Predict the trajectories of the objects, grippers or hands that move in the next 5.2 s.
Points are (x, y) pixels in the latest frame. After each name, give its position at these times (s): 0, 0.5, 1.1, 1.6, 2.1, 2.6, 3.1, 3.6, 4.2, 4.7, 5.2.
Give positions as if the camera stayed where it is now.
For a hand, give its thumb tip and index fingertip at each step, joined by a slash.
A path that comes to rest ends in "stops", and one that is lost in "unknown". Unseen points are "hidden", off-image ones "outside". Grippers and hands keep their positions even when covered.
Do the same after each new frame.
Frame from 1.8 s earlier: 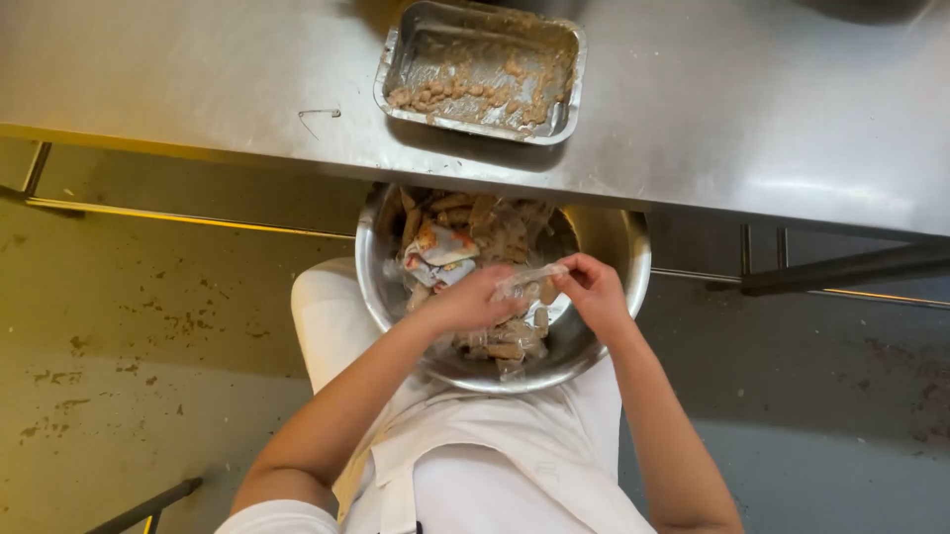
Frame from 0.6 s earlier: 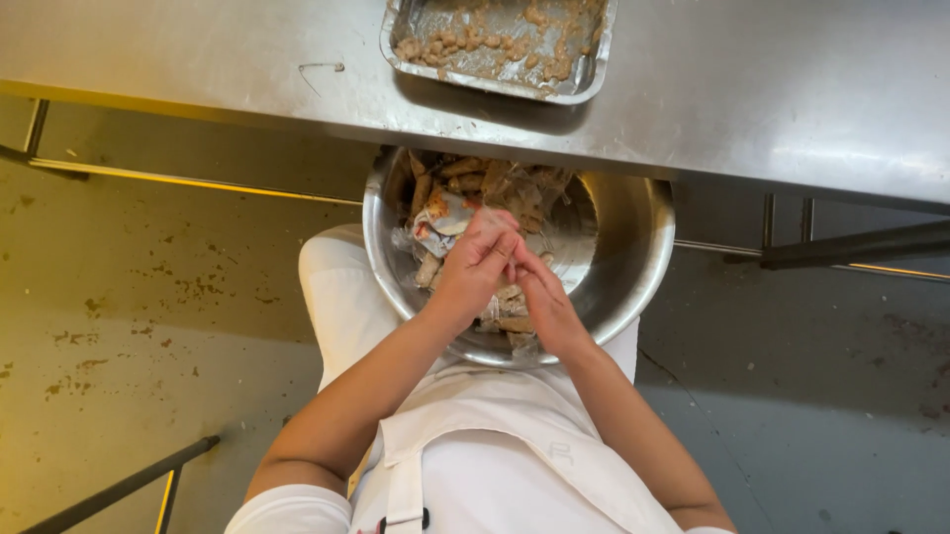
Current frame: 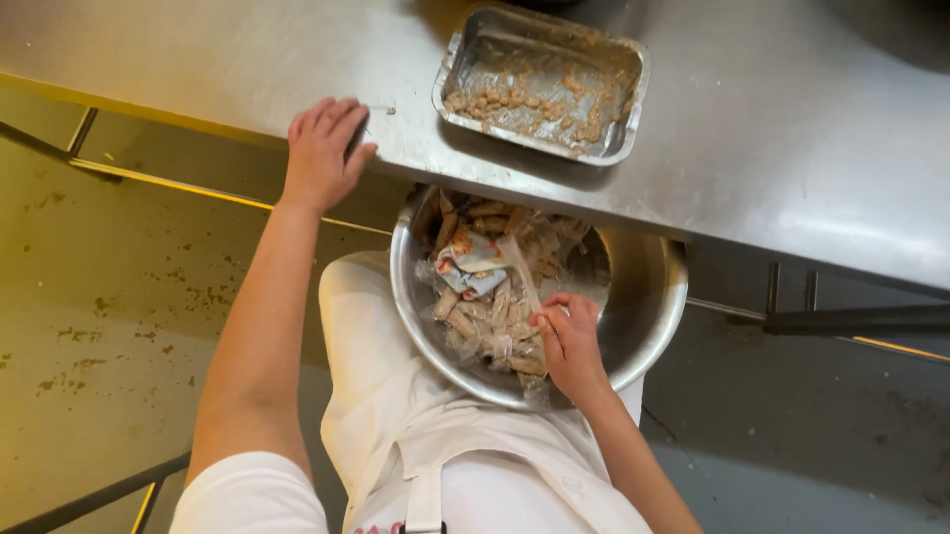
open metal safety pin: (373, 110) hidden hidden (391, 120) stops
white cloth with orange print: (471, 264) (471, 264) (471, 264) (471, 264) (471, 264) (471, 264) (471, 264) (518, 303) (471, 231) stops
small sausage in clear plastic casing: (537, 316) (545, 297) (550, 317) (534, 317) (531, 323) (519, 335) (527, 340) (526, 314) (527, 307) hidden hidden
small sausage in clear plastic casing: hidden hidden hidden hidden hidden hidden hidden hidden hidden (591, 309) (544, 348)
left hand: (371, 145)/(365, 110) (537, 268)/(546, 269) (394, 101)/(396, 80) (527, 282)/(534, 298) (529, 318)/(529, 320) (514, 329)/(518, 322) (516, 296)/(520, 290) (520, 296)/(516, 300) (520, 310)/(531, 287) (514, 319)/(526, 303) (547, 254)/(555, 273)
right hand: (544, 318)/(531, 325) (571, 276)/(560, 273) (570, 294)/(555, 305) (554, 294)/(548, 294) (537, 319)/(532, 317) (523, 330)/(533, 320) (527, 318)/(516, 322) (522, 308)/(516, 304) (571, 325)/(554, 314) (599, 301)/(600, 300) (559, 319)/(545, 325)

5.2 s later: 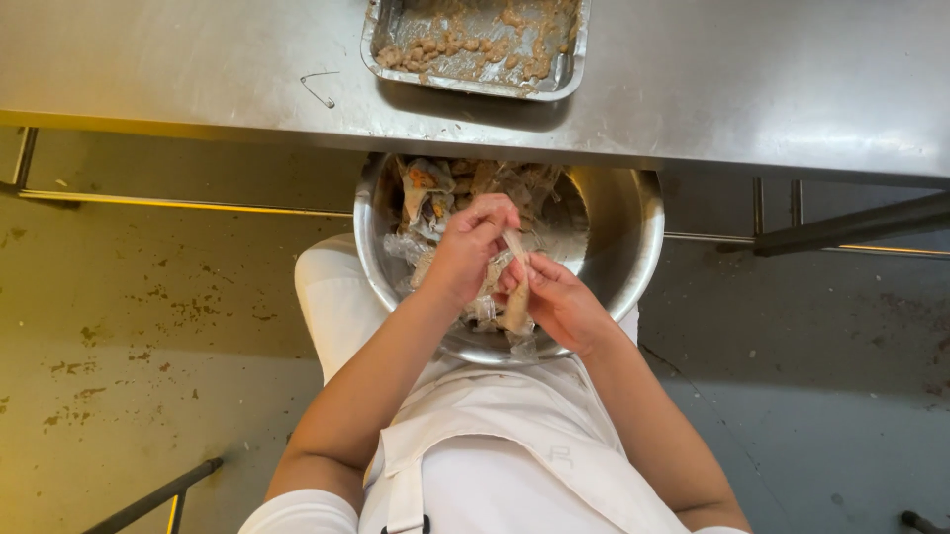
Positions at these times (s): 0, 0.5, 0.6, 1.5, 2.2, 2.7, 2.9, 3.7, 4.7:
white cloth with orange print: (426, 193) (426, 193) (426, 193) (426, 193) (426, 193) (426, 193) (426, 193) (491, 250) (424, 203)
small sausage in clear plastic casing: (517, 303) (518, 296) (508, 295) (522, 244) (499, 272) (495, 281) (489, 290) (511, 278) hidden
left hand: (506, 205)/(517, 225) (507, 284)/(522, 260) (498, 289)/(504, 276) (497, 247)/(480, 183) (491, 271)/(492, 268) (489, 278)/(491, 272) (486, 284)/(486, 276) (507, 260)/(498, 237) (453, 146)/(434, 39)
right hand: (527, 270)/(515, 280) (513, 276)/(498, 280) (512, 283)/(502, 289) (525, 248)/(525, 254) (502, 272)/(498, 271) (498, 271)/(504, 262) (491, 290)/(492, 280) (509, 246)/(501, 252) (545, 301)/(531, 299)

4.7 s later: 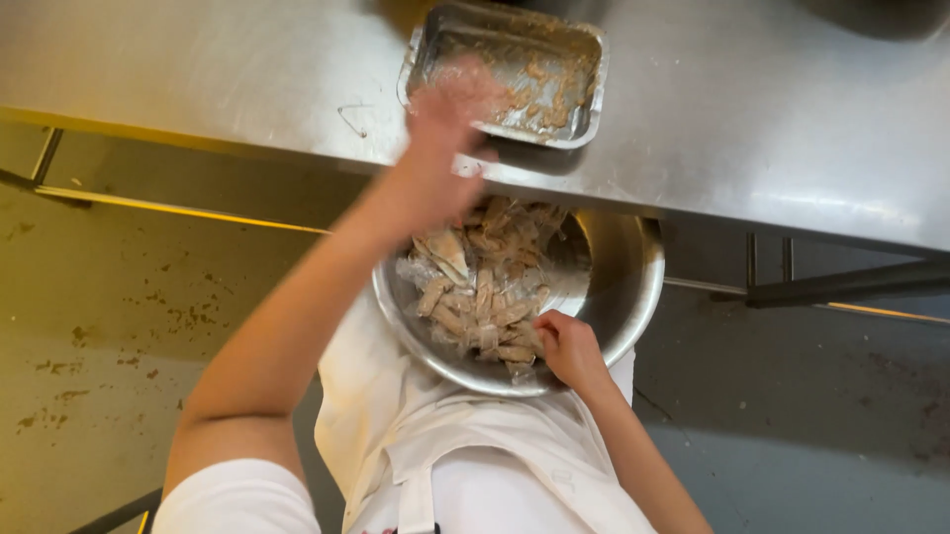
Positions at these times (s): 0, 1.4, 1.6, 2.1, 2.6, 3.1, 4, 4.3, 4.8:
white cloth with orange print: (444, 252) (444, 252) (444, 252) (444, 252) (444, 252) (444, 252) (444, 252) (444, 252) (482, 256)
small sausage in clear plastic casing: hidden (525, 323) (569, 288) (574, 290) (498, 305) (515, 308) (501, 323) (513, 314) (514, 320)
left hand: (480, 180)/(473, 86) (520, 319)/(517, 306) (541, 266)/(541, 257) (424, 186)/(446, 143) (496, 268)/(504, 280) (512, 313)/(510, 303) (496, 324)/(498, 317) (510, 304)/(511, 301) (495, 280)/(492, 260)
right hand: (550, 334)/(536, 330) (530, 314)/(522, 322) (579, 294)/(569, 302) (578, 294)/(577, 298) (514, 290)/(514, 284) (518, 303)/(514, 301) (502, 325)/(504, 314) (510, 312)/(506, 306) (519, 295)/(508, 300)

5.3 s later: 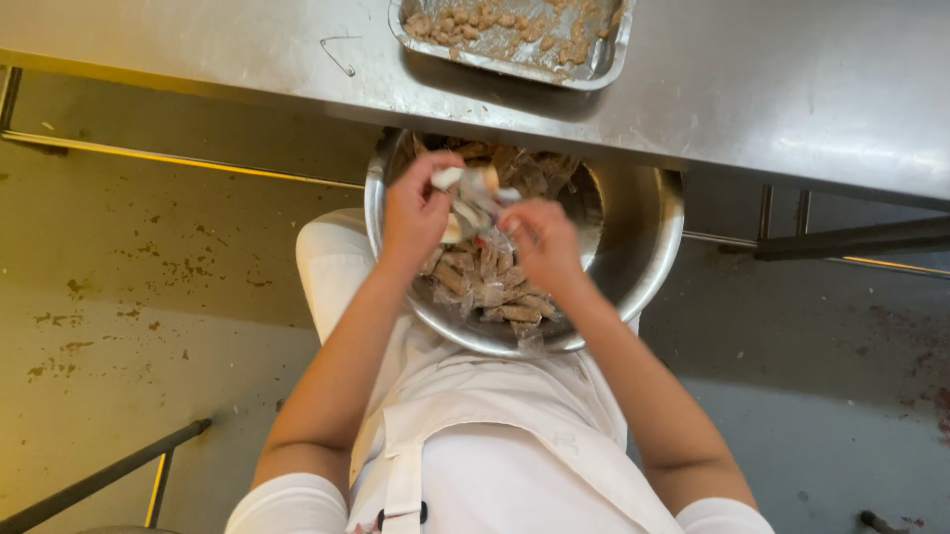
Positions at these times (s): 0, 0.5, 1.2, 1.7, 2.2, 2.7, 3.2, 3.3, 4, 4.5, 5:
small sausage in clear plastic casing: (502, 203) outside hidden hidden hidden hidden hidden hidden hidden hidden hidden
small sausage in clear plastic casing: hidden hidden (522, 288) (532, 287) (565, 245) (585, 238) (571, 254) (564, 257) (548, 261) (532, 264) (524, 269)
left hand: (453, 187)/(463, 165) (436, 15)/outside (510, 190)/(521, 206) (525, 250)/(546, 236) (532, 216)/(526, 208) (482, 156)/(491, 114) (513, 250)/(525, 256) (558, 280)/(555, 226) (529, 240)/(527, 266) (530, 266)/(531, 252) (516, 267)/(519, 258)
right hand: (509, 220)/(501, 224) (510, 297)/(506, 287) (537, 253)/(529, 262) (528, 252)/(521, 269) (571, 252)/(565, 262) (588, 244)/(583, 251) (591, 221)/(583, 232) (558, 232)/(555, 243) (540, 272)/(546, 283) (535, 260)/(532, 256) (529, 262)/(533, 249)

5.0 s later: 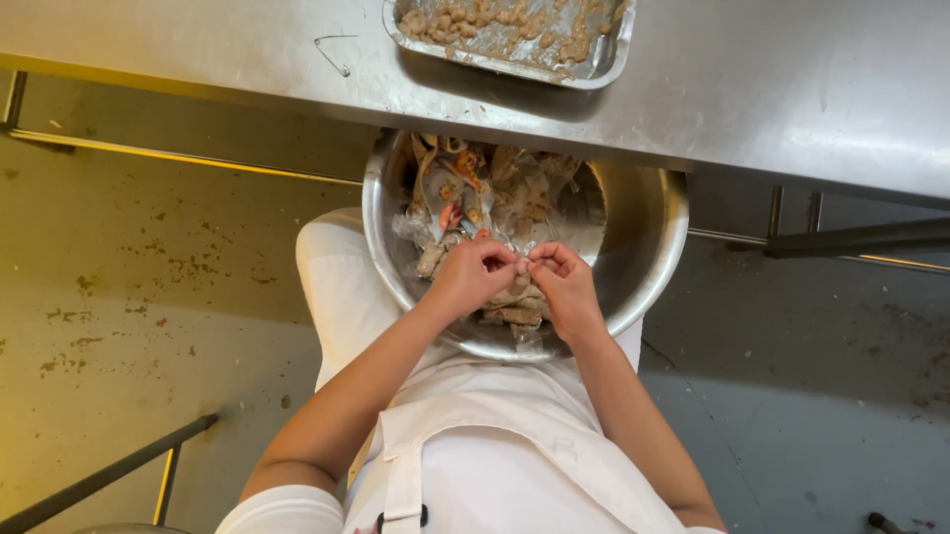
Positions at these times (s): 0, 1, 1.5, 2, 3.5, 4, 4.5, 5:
white cloth with orange print: (453, 185) (501, 207) (492, 218) (473, 219) stops
small sausage in clear plastic casing: (522, 273) (530, 259) (533, 186) hidden hidden hidden hidden hidden
small sausage in clear plastic casing: hidden hidden hidden hidden (524, 292) (571, 274) (597, 248) (543, 235)
left hand: (514, 271)/(517, 262) (522, 243)/(517, 232) (504, 218)/(498, 189) (485, 52)/(484, 7) (531, 279)/(536, 264) (567, 265)/(562, 257) (511, 169)/(528, 116) (528, 244)/(538, 244)
right hand: (527, 265)/(532, 252) (535, 246)/(526, 247) (550, 218)/(541, 219) (540, 278)/(532, 272) (525, 282)/(511, 278) (584, 270)/(572, 281) (599, 260)/(592, 266) (565, 224)/(559, 229)

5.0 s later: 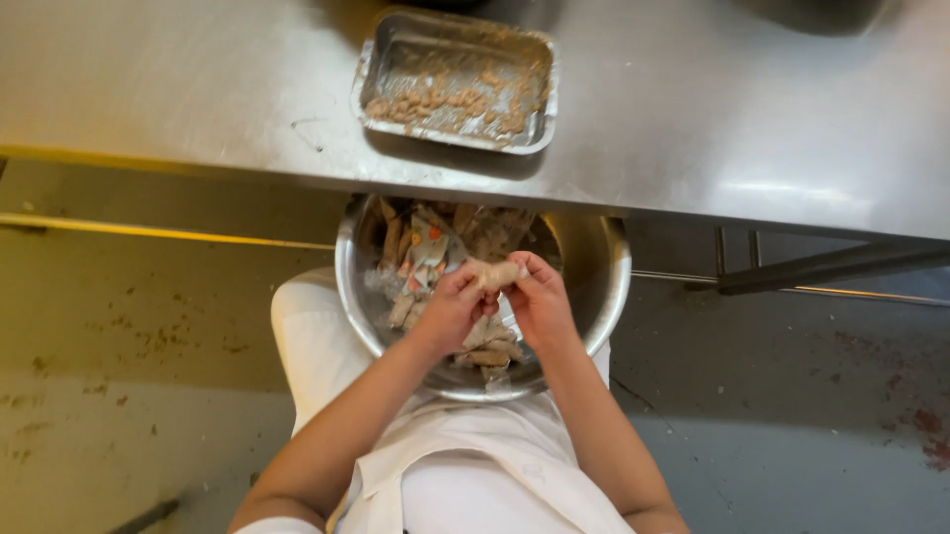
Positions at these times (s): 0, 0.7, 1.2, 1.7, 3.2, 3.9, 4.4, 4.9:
small sausage in clear plastic casing: (499, 274) (489, 299) (482, 309) (490, 310) (462, 283) hidden hidden hidden
small sausage in clear plastic casing: hidden hidden hidden hidden hidden (504, 315) (486, 332) (488, 325)
left hand: (487, 284)/(496, 283) (480, 298)/(483, 296) (476, 306)/(478, 300) (485, 306)/(486, 304) (467, 295)/(464, 268) (508, 284)/(506, 285) (466, 238)/(476, 250) (478, 305)/(481, 299)
right hand: (517, 262)/(512, 267) (493, 301)/(486, 297) (481, 311)/(484, 301) (492, 308)/(489, 301) (490, 301)/(483, 297) (525, 272)/(507, 264) (493, 304)/(483, 309) (494, 305)/(488, 320)

